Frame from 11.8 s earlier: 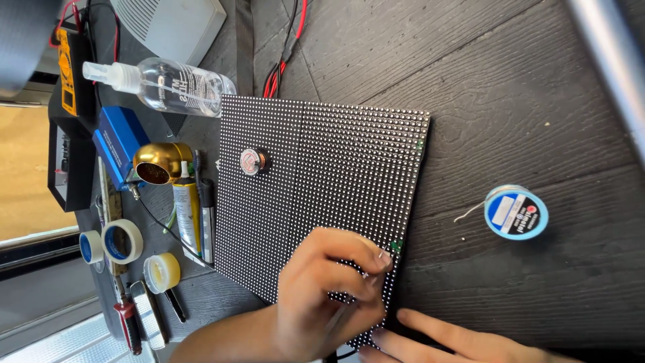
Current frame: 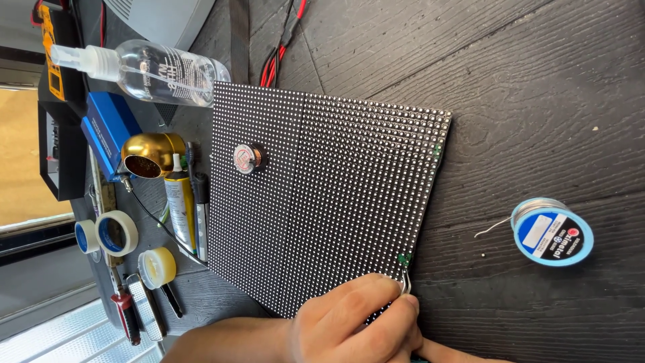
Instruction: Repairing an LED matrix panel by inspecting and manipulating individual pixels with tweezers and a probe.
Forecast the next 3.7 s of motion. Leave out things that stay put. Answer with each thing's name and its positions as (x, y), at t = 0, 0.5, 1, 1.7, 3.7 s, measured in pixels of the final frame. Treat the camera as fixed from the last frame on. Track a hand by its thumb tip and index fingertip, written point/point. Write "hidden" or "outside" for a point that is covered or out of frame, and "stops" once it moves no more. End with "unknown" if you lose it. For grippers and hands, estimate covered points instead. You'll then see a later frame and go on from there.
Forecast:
curved metal tweezers: (406, 283) (405, 286) (410, 297) (413, 293) (419, 312)
left hand: (411, 308)/(410, 301) (406, 314)/(407, 304) (388, 326)/(385, 332) (402, 314)/(406, 303) (404, 319)/(411, 317)

